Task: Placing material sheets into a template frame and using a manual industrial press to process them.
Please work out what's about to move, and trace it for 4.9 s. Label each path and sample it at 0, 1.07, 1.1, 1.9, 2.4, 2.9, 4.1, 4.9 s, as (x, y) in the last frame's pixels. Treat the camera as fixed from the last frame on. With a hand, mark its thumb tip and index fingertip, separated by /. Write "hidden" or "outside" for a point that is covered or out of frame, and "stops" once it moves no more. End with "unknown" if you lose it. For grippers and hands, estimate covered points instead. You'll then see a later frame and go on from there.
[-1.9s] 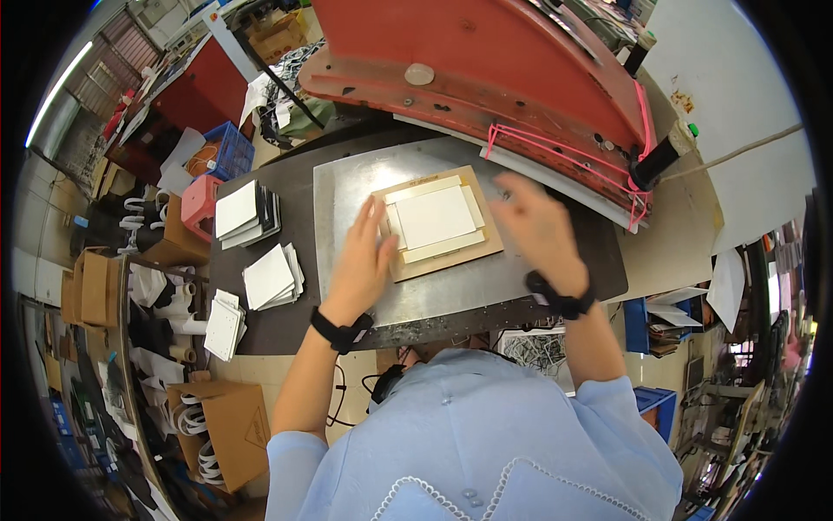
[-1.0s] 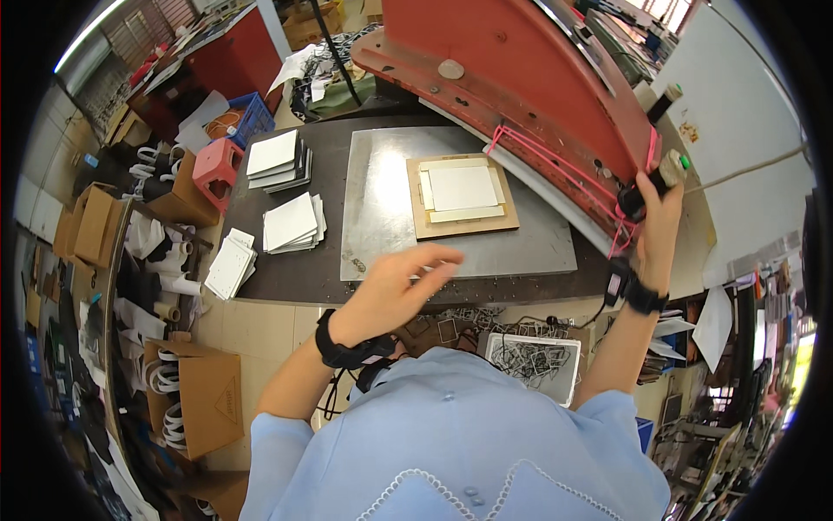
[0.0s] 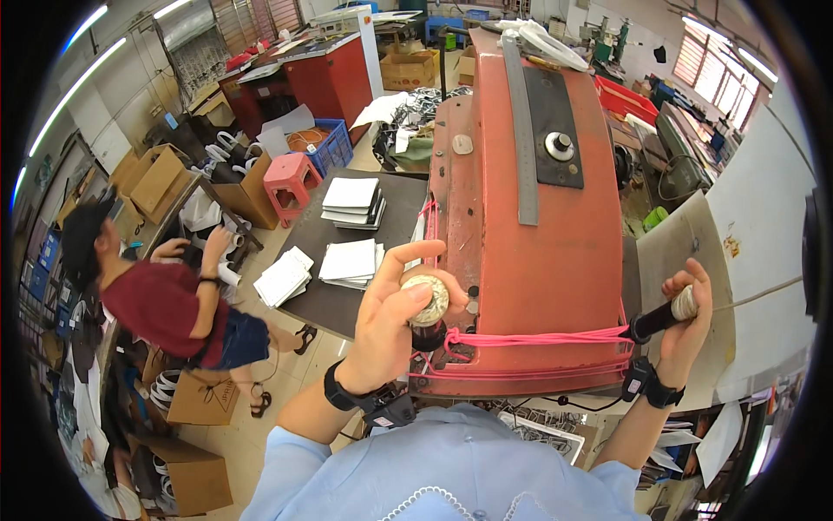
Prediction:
red press swing head: (536, 215) (549, 201) (550, 197) (585, 166) (577, 163) stops
white material sheet: hidden hidden hidden (511, 272) (510, 275) (508, 288) (437, 288) (284, 275)
thin white edge trim: hidden hidden hidden hidden hidden hidden (454, 331) (568, 400)
left hand: (423, 286)/(441, 245) (553, 397)/(570, 295) (562, 399)/(579, 294) (484, 307)/(489, 276) (485, 313)/(490, 280) (484, 293)/(489, 277) (421, 297)/(425, 275) (275, 282)/(264, 263)
right hand: (700, 283)/(690, 261) (723, 269)/(720, 256) (727, 268)/(729, 258) (647, 290)/(667, 270) (534, 284)/(544, 286) (544, 297)/(549, 285) (497, 326)/(499, 325) (596, 405)/(597, 402)

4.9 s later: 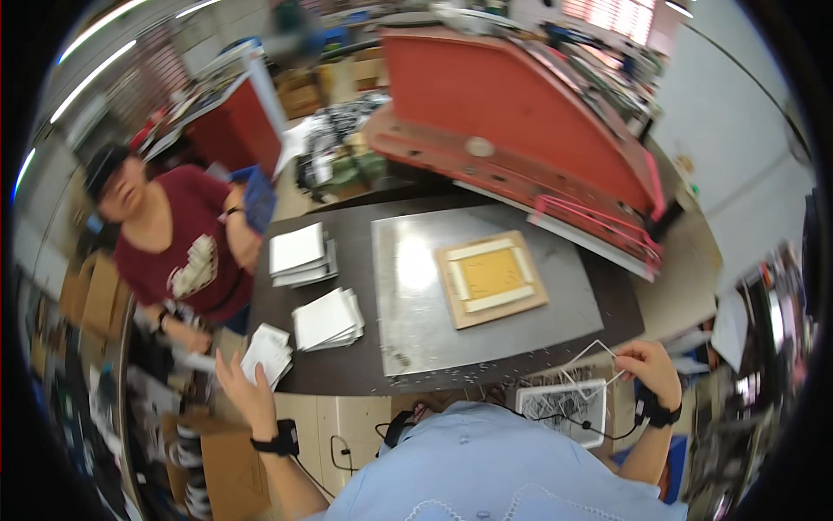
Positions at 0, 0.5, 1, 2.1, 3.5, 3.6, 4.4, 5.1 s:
red press swing head: (521, 130) (521, 130) (521, 130) (521, 130) (520, 126) (521, 127) (524, 198) (490, 218)
white material sheet: (323, 318) (329, 316) (321, 316) (499, 269) (516, 282) stops
left hand: (259, 366)/(240, 351) (339, 335)/(327, 318) (333, 331)/(333, 320) (464, 304)/(463, 291) (482, 344)/(484, 328) (486, 348)/(489, 332) (547, 370)/(537, 311) (382, 365)/(405, 341)
right hand: (619, 363)/(618, 359) (697, 326)/(691, 315) (687, 287)/(676, 268) (518, 268)/(516, 271) (661, 205)/(669, 197) (661, 209)/(669, 199) (700, 202)/(685, 188) (666, 254)/(645, 254)

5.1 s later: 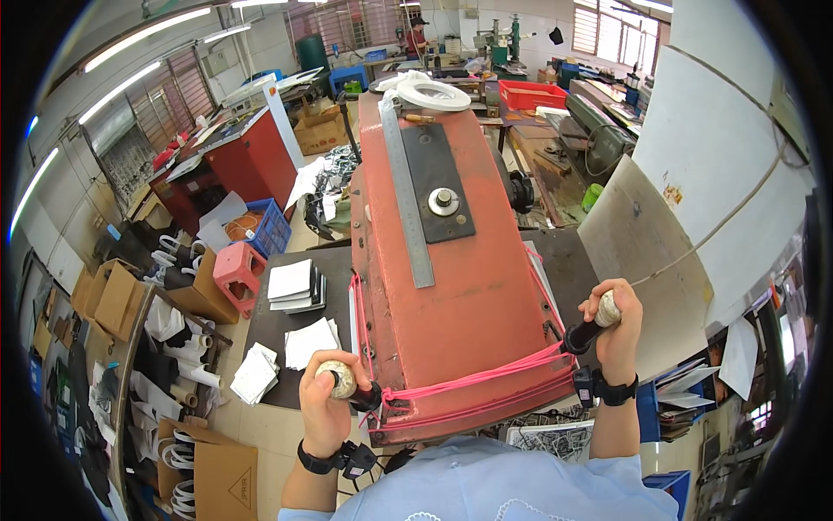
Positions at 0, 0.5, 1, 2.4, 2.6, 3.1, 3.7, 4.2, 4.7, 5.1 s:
red press swing head: (449, 260) (471, 253) (499, 231) (505, 185) stops
white material sheet: (444, 317) (444, 317) (444, 317) (442, 317) (451, 334) (343, 347) (253, 377) stops
white material sheet: (310, 343) (310, 343) (310, 343) (310, 343) (310, 343) (310, 343) (314, 341) (326, 329) (480, 308) (456, 307)
thin white edge trim: hidden hidden hidden hidden (475, 388) (516, 398) hidden hidden hidden hidden
left hand: (324, 374)/(351, 361) (387, 417)/(392, 357) (459, 388)/(459, 344) (429, 338)/(415, 306) (428, 343)/(424, 319) (313, 352)/(311, 341) (316, 364)/(303, 340) (317, 351)/(316, 340) (430, 337)/(428, 314) (431, 336)/(429, 323)
right hand: (620, 289)/(598, 291) (642, 259)/(623, 258) (670, 269)/(641, 255) (472, 318)/(477, 312) (490, 325)/(488, 318) (548, 361)/(543, 351) (553, 399)/(550, 381) (462, 387)/(454, 379) (508, 313)/(505, 310) (482, 307)/(481, 302)

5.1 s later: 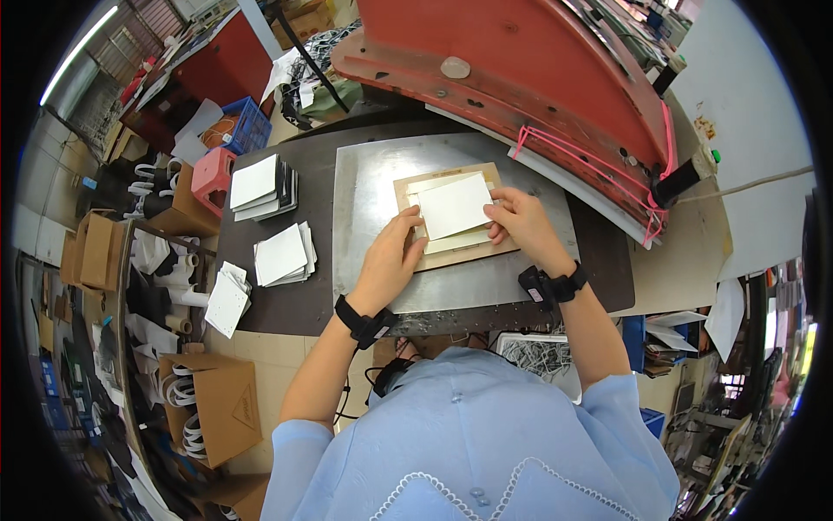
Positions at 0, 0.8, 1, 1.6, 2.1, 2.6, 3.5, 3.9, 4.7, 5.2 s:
red press swing head: (514, 72) (514, 72) (514, 72) (518, 69) (522, 107) (481, 144) (458, 150) (496, 137) (518, 62) (516, 71)
white material sheet: (456, 206) (458, 209) (459, 207) (448, 228) (448, 228) hidden hidden hidden (455, 207) (452, 206)
left hand: (423, 240)/(421, 223) (432, 231)/(428, 213) (429, 228)/(424, 211) (416, 291)/(418, 282) (501, 331)/(511, 312) (378, 335)/(434, 289) (261, 338)/(334, 304) (526, 385)/(525, 259) (435, 261)/(432, 230) (435, 262)/(435, 229)
right hand: (487, 207)/(485, 199) (487, 215)/(483, 208) (493, 211)/(499, 203) (675, 158)/(689, 148) (671, 260)/(679, 219) (709, 186)/(690, 161) (680, 215)/(655, 194) (717, 166)/(704, 149) (643, 209)/(663, 191) (484, 210)/(496, 208)

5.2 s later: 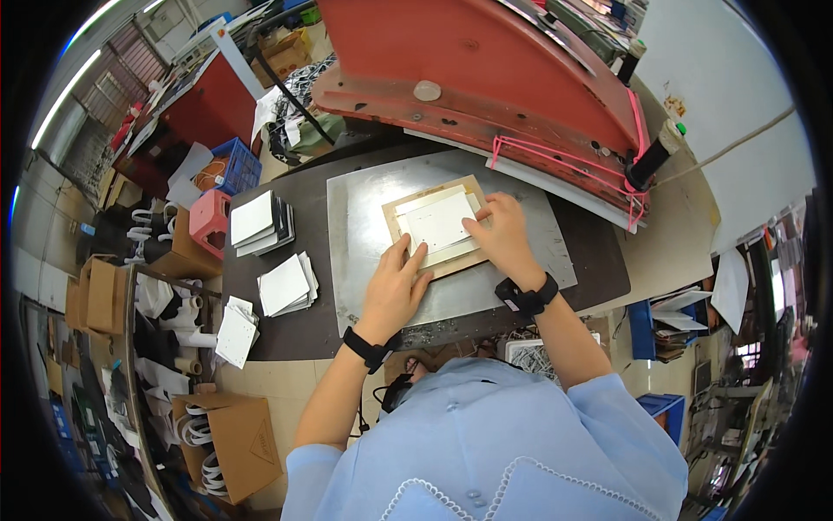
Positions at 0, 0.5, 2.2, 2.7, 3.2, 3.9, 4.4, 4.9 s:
white material sheet: (440, 223) (439, 254) (235, 337) stops
white material sheet: (284, 284) (284, 284) (268, 265) (447, 254) (443, 225) stops
left hand: (429, 276)/(425, 246) (409, 272)/(396, 238) (262, 292)/(258, 283) (423, 294)/(423, 266) (417, 261)/(411, 237) (421, 257)/(416, 232) (419, 255)/(414, 228) (382, 285)/(382, 267)
right hand: (469, 222)/(481, 219) (478, 241)/(468, 236) (492, 322)/(485, 305) (488, 266)/(479, 269) (480, 226)/(474, 217) (475, 226)/(466, 220) (471, 232)/(465, 219) (657, 141)/(673, 133)

